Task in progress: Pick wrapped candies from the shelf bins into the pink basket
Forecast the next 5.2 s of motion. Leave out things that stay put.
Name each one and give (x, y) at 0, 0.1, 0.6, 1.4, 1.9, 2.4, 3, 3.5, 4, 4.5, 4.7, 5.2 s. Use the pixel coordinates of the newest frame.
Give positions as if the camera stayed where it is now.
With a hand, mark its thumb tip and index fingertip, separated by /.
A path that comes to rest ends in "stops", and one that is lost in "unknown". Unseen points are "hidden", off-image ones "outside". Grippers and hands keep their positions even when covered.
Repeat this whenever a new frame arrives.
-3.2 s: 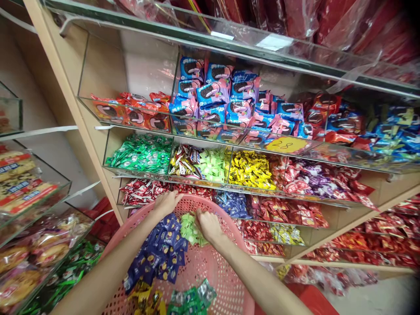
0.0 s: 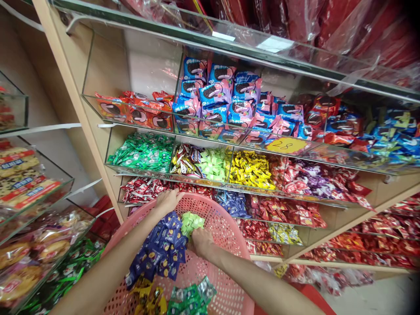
pink plastic basket: (180, 261) (180, 261) (181, 261) (181, 260) (182, 255) (178, 252) (178, 251) (180, 251) (182, 255) (180, 258) (179, 258) (177, 260)
light green wrapped candy: hidden hidden hidden hidden hidden hidden hidden (209, 164) (207, 186) (196, 208) (196, 214) (194, 219)
right hand: (188, 246)/(194, 240) (190, 247)/(194, 240) (198, 228)/(201, 221) (200, 222)/(197, 218) (193, 194)/(197, 194) (211, 155)/(203, 151) (211, 155)/(206, 155) (212, 165)/(210, 165) (215, 184)/(212, 185) (200, 207)/(201, 209) (202, 214)/(200, 214) (201, 220)/(198, 217)

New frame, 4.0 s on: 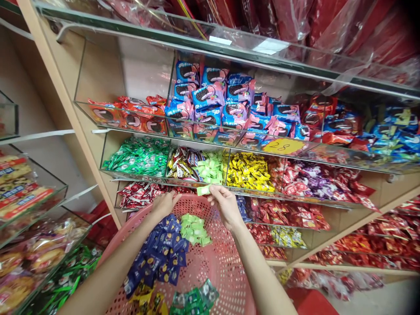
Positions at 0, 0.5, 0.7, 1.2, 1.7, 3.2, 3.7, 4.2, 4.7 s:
pink plastic basket: (179, 262) (178, 265) (177, 266) (175, 267) (174, 266) (172, 252) (173, 254) (175, 257) (175, 259)
light green wrapped candy: (203, 190) (194, 213) (193, 219) (192, 224) hidden hidden hidden hidden hidden
left hand: (181, 195)/(175, 197) (183, 197)/(177, 200) (183, 197)/(177, 199) (182, 199)/(176, 200) (181, 199)/(174, 201) (170, 197)/(165, 199) (171, 197)/(166, 200) (174, 196)/(169, 200) (175, 196)/(170, 200)
right hand: (211, 188)/(209, 189) (198, 211)/(198, 213) (200, 219)/(198, 218) (199, 225)/(196, 222) (198, 223)/(197, 220) unknown

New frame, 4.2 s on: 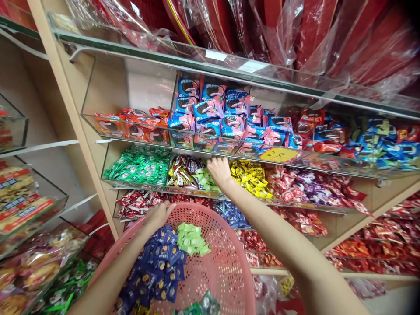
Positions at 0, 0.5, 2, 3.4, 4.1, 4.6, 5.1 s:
light green wrapped candy: hidden (205, 186) (203, 221) hidden hidden hidden hidden
right hand: (211, 164)/(209, 164) (209, 184)/(211, 186) (209, 214)/(205, 211) (198, 225)/(195, 229) (202, 230)/(194, 228) (196, 199)/(194, 199) (207, 173)/(205, 173)

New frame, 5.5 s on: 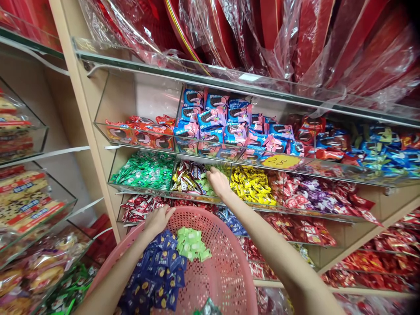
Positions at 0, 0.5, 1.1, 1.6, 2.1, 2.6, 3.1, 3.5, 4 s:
pink plastic basket: (177, 271) (177, 273) (176, 273) (177, 273) (177, 273) (179, 275) (177, 284) (177, 283) (176, 279)
light green wrapped candy: hidden hidden hidden hidden hidden (204, 191) (192, 227) (193, 228) hidden
right hand: (210, 176)/(209, 177) (210, 178)/(209, 177) (210, 180)/(209, 178) (205, 181)/(207, 180) (212, 173)/(212, 175) (209, 192)/(210, 198) (200, 230)/(200, 231) (201, 231)/(199, 230) (198, 225)/(198, 228)

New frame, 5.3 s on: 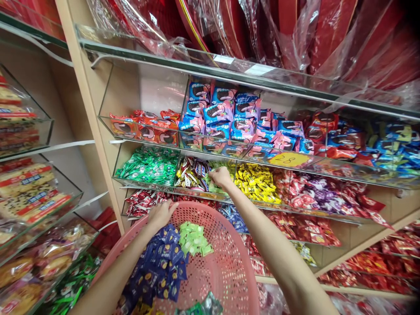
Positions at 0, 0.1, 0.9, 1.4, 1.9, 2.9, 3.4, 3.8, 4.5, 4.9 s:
pink plastic basket: (180, 267) (180, 267) (181, 268) (181, 275) (180, 278) (179, 277) (181, 273) (182, 269) stops
light green wrapped candy: hidden hidden (206, 193) (203, 212) (197, 234) hidden hidden hidden hidden hidden
left hand: (178, 203)/(172, 206) (178, 203)/(172, 206) (181, 203)/(175, 207) (183, 206)/(177, 209) (184, 209)/(177, 211) stops
right hand: (209, 174)/(210, 179) (210, 174)/(210, 179) (214, 197)/(213, 201) (210, 213)/(210, 216) (203, 234)/(204, 234) (203, 234)/(201, 237) (203, 231)/(202, 233) (198, 216)/(202, 224) (220, 176)/(211, 171) (220, 178)/(211, 170)

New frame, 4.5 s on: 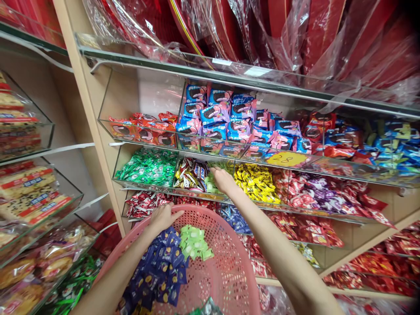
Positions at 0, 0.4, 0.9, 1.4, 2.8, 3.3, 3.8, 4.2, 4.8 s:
pink plastic basket: (180, 270) (181, 270) (181, 269) (182, 270) (178, 279) stops
light green wrapped candy: hidden hidden hidden (199, 193) (192, 217) (194, 224) (193, 227) hidden hidden
right hand: (219, 177)/(210, 171) (219, 178)/(210, 171) (222, 179)/(218, 179) (201, 198)/(201, 192) (193, 220)/(193, 216) (197, 226)/(197, 224) (199, 227)/(196, 229) stops

